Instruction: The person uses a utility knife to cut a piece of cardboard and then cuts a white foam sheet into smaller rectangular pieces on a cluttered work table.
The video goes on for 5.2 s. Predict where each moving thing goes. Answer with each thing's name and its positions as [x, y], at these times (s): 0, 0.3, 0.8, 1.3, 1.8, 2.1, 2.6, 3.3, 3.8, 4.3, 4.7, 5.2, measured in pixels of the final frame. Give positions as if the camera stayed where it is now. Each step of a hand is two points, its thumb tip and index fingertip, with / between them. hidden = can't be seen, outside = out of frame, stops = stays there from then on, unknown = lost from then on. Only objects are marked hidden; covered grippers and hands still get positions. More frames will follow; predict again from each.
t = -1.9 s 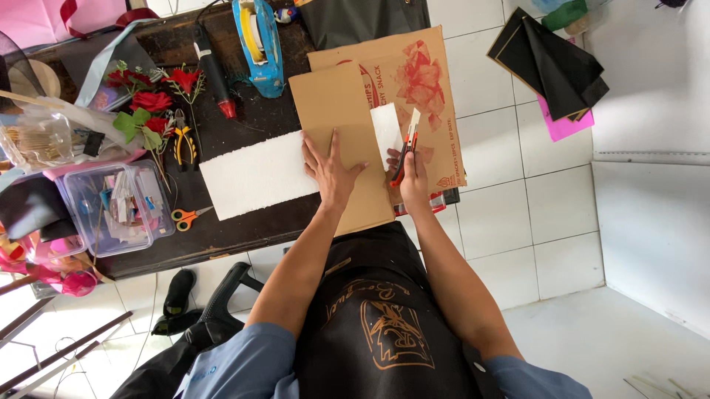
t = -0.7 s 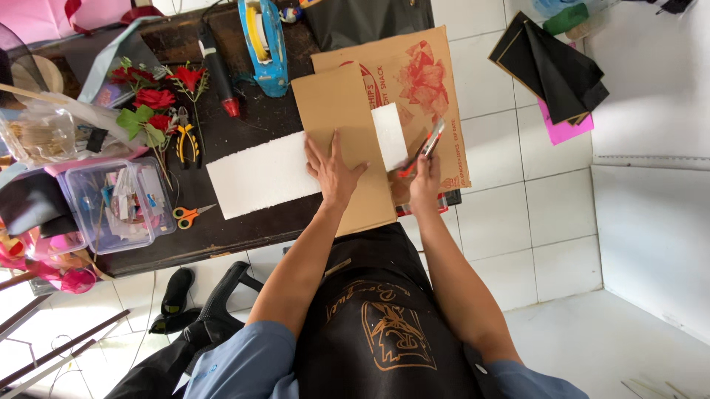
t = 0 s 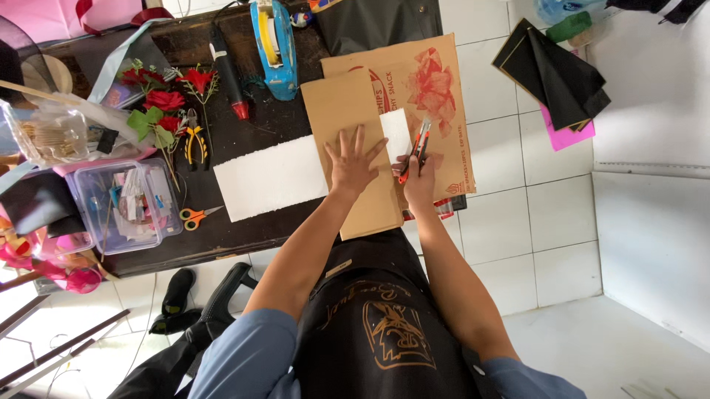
orange and black utility knife: [416, 152] [418, 151] [420, 149] [422, 148] [427, 144] [397, 147] [389, 144] [391, 150] [392, 159] [395, 168] [397, 175] [398, 182]
left hand: [377, 170]/[384, 140] [375, 171]/[385, 140] [375, 171]/[383, 140] [375, 168]/[376, 135] [378, 169]/[377, 133] [379, 168]/[373, 131] stops
right hand: [415, 155]/[414, 156] [416, 155]/[416, 154] [415, 154]/[416, 152] [414, 154]/[419, 150] [423, 146]/[424, 145] [393, 155]/[402, 157] [393, 159]/[398, 152] [403, 165]/[402, 156] [402, 174]/[402, 166] [402, 181]/[403, 179] [401, 187]/[404, 184] [402, 194]/[409, 185]

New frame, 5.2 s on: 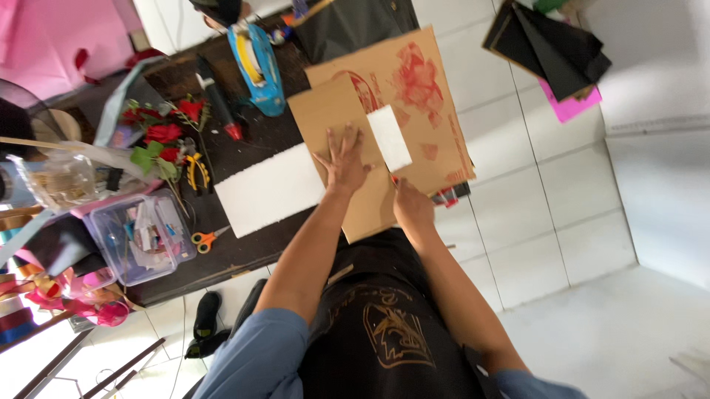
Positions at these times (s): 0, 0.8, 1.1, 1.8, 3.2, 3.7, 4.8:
orange and black utility knife: [394, 180] [406, 201] [418, 141] [404, 146] [396, 175] [478, 149] [388, 151]
plain brown cardboard piece: [347, 157] [349, 162] [342, 169] [310, 170] [237, 221] [345, 172] [231, 203]
long white foam sheet: [302, 177] [302, 177] [302, 177] [302, 177] [302, 177] [302, 177] [285, 181]
small white foam piece: [389, 139] [389, 139] [389, 139] [383, 151] [287, 163] [303, 164] [346, 165]
left hand: [371, 167]/[361, 132] [369, 168]/[359, 130] [366, 174]/[349, 139] [363, 175]/[340, 146] [277, 181]/[269, 176] [308, 194]/[283, 169] [291, 221]/[253, 166]
right hand: [399, 191]/[405, 181] [411, 217]/[416, 207] [406, 152]/[419, 156] [384, 166]/[401, 162] [370, 191]/[382, 191] [450, 156]/[462, 152] [362, 162]/[378, 162]

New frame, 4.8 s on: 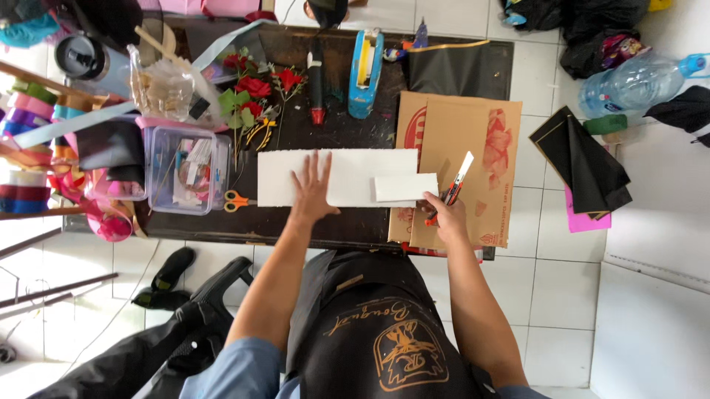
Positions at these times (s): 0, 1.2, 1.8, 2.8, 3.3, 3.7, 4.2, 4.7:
orange and black utility knife: [451, 192] [451, 191] [522, 205] [490, 168] [363, 163] [384, 193] [371, 188] [369, 190]
plain brown cardboard piece: [449, 175] [449, 175] [449, 175] [345, 163] [251, 171] [247, 159] [302, 186] [323, 187]
long white foam sheet: [337, 177] [428, 147] [484, 186] [460, 164] stops
small white foam piece: [406, 187] hidden [349, 171] [368, 169] [342, 165] [355, 182] [347, 187] [340, 191]
left hand: [336, 215]/[330, 152] [427, 218]/[398, 146] [363, 185]/[362, 162] [299, 186]/[304, 194] [253, 189]/[256, 193] [262, 183]/[267, 184] [299, 203]/[299, 187] [324, 213]/[311, 173]
right hand: [424, 192]/[436, 198] [422, 176]/[433, 186] [491, 194]/[502, 210] [475, 167]/[495, 169] [360, 179]/[367, 166] [368, 203]/[389, 182] [362, 207]/[372, 194] [361, 199]/[376, 172]

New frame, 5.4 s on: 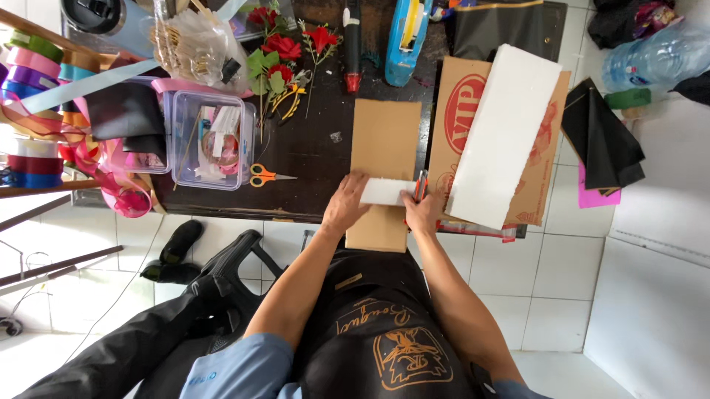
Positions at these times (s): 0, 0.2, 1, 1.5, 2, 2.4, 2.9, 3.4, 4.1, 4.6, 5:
orange and black utility knife: [420, 186] [415, 172] [402, 190] [388, 178] [380, 180] [381, 180] [382, 176] [379, 172] [383, 177] [387, 188] [388, 195]
small white foam piece: [387, 192] [383, 176] [377, 163] [379, 163] stops
left hand: [370, 207]/[369, 176] [365, 192]/[361, 163] [361, 190]/[349, 149] [361, 189]/[355, 156] [361, 189]/[358, 158] [368, 189]/[360, 153] [367, 184]/[364, 156] stops
right hand: [398, 192]/[408, 200] [396, 176]/[407, 174] [411, 186]/[399, 195] [390, 194]/[398, 188] [382, 196]/[389, 188] [382, 197]/[388, 188] [385, 195]/[390, 188] [383, 193]/[383, 189] [389, 200]/[388, 193] [392, 212]/[393, 197] [391, 209]/[394, 203]

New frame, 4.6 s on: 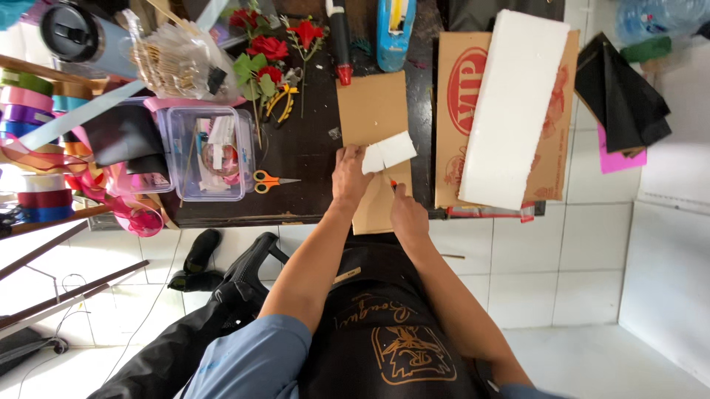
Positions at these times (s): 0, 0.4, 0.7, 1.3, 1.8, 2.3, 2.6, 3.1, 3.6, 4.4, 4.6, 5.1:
orange and black utility knife: [393, 183] [395, 190] [434, 167] [396, 127] stops
small white foam piece: [388, 153] [387, 152] [373, 154] [382, 148] [390, 148] [386, 152] [382, 156] [393, 147] [356, 144] [328, 123] [332, 115] [353, 118]
left hand: [372, 177]/[364, 149] [371, 176]/[364, 149] [359, 177]/[349, 147] [381, 177]/[359, 140] [390, 156]/[384, 136] [394, 157]/[386, 137] [389, 158]/[383, 142] [360, 145]/[381, 146] [360, 143]/[354, 143] [323, 116]/[331, 130] [326, 107]/[337, 124] [346, 112]/[356, 128]
right hand: [402, 204]/[402, 189] [401, 201]/[404, 194] [430, 178]/[441, 162] [420, 146]/[422, 130] [398, 161]/[408, 151] [393, 164]/[403, 152] [392, 169]/[401, 154] [402, 147]/[404, 132] [367, 142]/[372, 137] [395, 65]/[397, 68] [418, 73]/[419, 77] [363, 135]/[366, 135]

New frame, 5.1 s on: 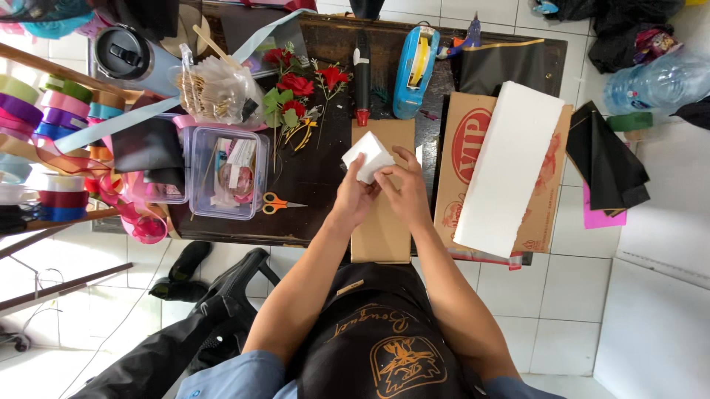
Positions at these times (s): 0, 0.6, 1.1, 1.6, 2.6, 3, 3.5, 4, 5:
small white foam piece: [367, 157] [370, 163] [378, 172] [373, 177] [352, 174] [353, 176] [349, 170] [360, 172] [367, 185]
left hand: [362, 151]/[367, 164] [361, 157]/[379, 171] [382, 170]/[370, 168] [379, 174]/[371, 180] [355, 172]/[347, 173] [356, 174]/[348, 176] [349, 168]/[346, 172] [350, 168]/[358, 174] [359, 178]/[370, 185]
right hand: [377, 175]/[379, 175] [373, 180]/[395, 177] [406, 186]/[403, 176] [383, 177]/[397, 168] [413, 89]/[424, 96] [413, 81]/[423, 88] [424, 121]/[424, 126] [380, 188]/[380, 180] [382, 195]/[394, 188]

